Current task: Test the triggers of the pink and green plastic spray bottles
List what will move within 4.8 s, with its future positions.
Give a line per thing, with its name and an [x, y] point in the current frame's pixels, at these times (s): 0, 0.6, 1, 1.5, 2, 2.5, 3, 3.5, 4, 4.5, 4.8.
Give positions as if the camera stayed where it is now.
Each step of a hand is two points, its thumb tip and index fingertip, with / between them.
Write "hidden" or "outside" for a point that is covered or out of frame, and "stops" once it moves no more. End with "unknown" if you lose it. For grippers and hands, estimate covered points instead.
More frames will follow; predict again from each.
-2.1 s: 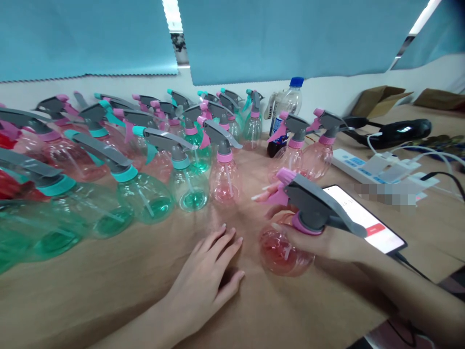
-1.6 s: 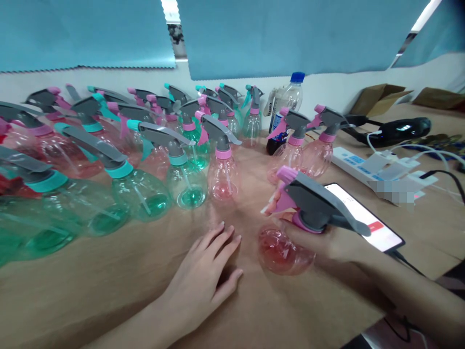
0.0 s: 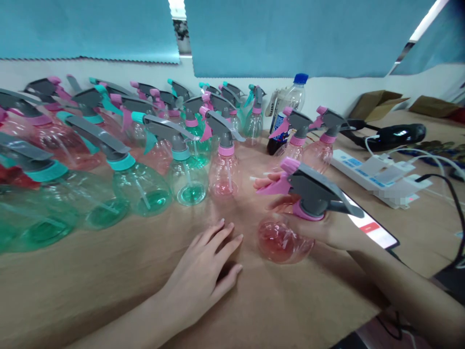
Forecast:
right hand: [275, 220]/[271, 206] [281, 213]/[277, 201] [284, 211]/[281, 202] [280, 217]/[273, 209] [276, 219]/[261, 184] [279, 218]/[268, 174] [280, 220]/[263, 201] [282, 218]/[283, 216] [282, 218]/[284, 223] [260, 222]/[281, 216] [272, 222]/[276, 201]

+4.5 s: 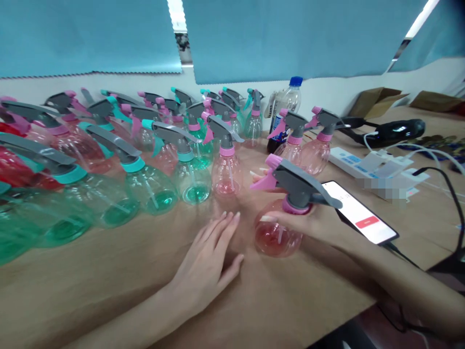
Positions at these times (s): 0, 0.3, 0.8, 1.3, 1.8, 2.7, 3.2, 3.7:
pink spray bottle: [286, 214] [288, 211] [281, 200] [266, 168] [263, 161] [258, 155] stops
left hand: [237, 253]/[240, 218] [227, 239]/[220, 203] [233, 271]/[245, 264] [233, 256]/[247, 235] unknown
right hand: [259, 215]/[278, 210] [270, 215]/[274, 196] [274, 225]/[283, 194] [256, 182]/[270, 164] [253, 172]/[265, 153] [289, 161]/[291, 151] [294, 153]/[304, 140] unknown

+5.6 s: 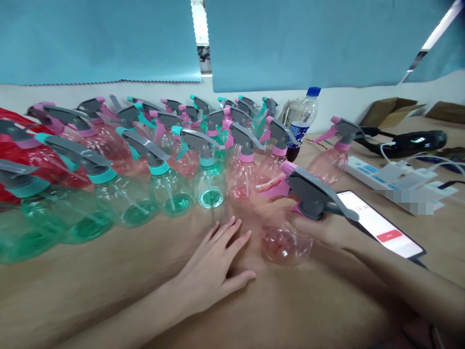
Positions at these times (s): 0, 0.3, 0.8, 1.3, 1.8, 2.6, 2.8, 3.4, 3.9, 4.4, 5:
pink spray bottle: [296, 222] [298, 215] [302, 210] [302, 210] [303, 210] [302, 211] [302, 211] [302, 211] [303, 211] [307, 212] [303, 219]
right hand: [288, 211]/[291, 221] [296, 210]/[304, 214] [297, 206]/[317, 214] [292, 208]/[294, 212] [289, 210]/[287, 211] [289, 208]/[287, 210] [290, 207]/[289, 205] [289, 208]/[291, 213] [293, 208]/[289, 212] [297, 212]/[299, 216] [288, 216]/[290, 222]

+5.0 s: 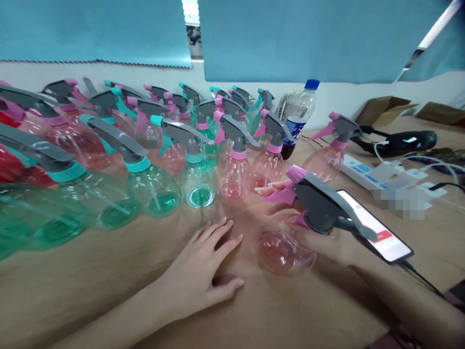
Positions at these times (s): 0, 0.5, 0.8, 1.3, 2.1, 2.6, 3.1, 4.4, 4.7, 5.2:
right hand: [281, 222]/[283, 229] [280, 223]/[283, 235] [280, 224]/[284, 235] [282, 226]/[288, 235] [295, 230]/[314, 240] [279, 232]/[289, 234] [276, 230]/[269, 230] [291, 229]/[290, 232] [285, 227]/[281, 232] [278, 227]/[273, 227]

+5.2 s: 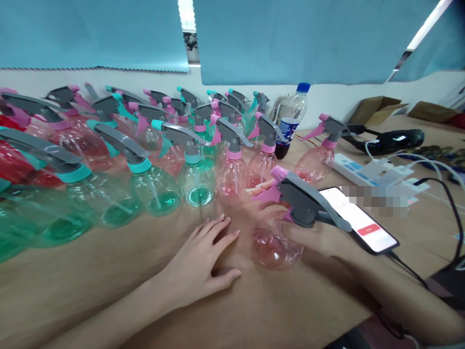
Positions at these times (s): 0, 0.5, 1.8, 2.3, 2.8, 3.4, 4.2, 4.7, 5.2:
pink spray bottle: [286, 227] [287, 227] [288, 228] [288, 228] [285, 227] [300, 202] [312, 182] [300, 165] [292, 154]
right hand: [270, 221]/[265, 221] [269, 220]/[263, 216] [274, 219]/[271, 224] [276, 217]/[278, 226] [268, 220]/[258, 212] unknown

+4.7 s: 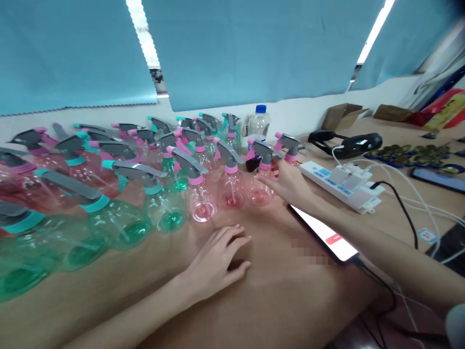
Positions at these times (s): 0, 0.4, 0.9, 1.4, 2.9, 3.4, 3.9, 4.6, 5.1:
pink spray bottle: [266, 184] [259, 172] stops
pink spray bottle: [290, 155] [290, 155] [290, 155] [307, 160] [140, 338] [106, 326] [109, 309] [126, 294] [116, 299]
left hand: [245, 264]/[251, 242] [249, 255]/[256, 235] [249, 248]/[257, 234] [257, 251]/[266, 238] [213, 346]/[206, 260] [194, 319]/[195, 264] [196, 320]/[197, 266] [199, 318]/[197, 267] [200, 318]/[197, 266]

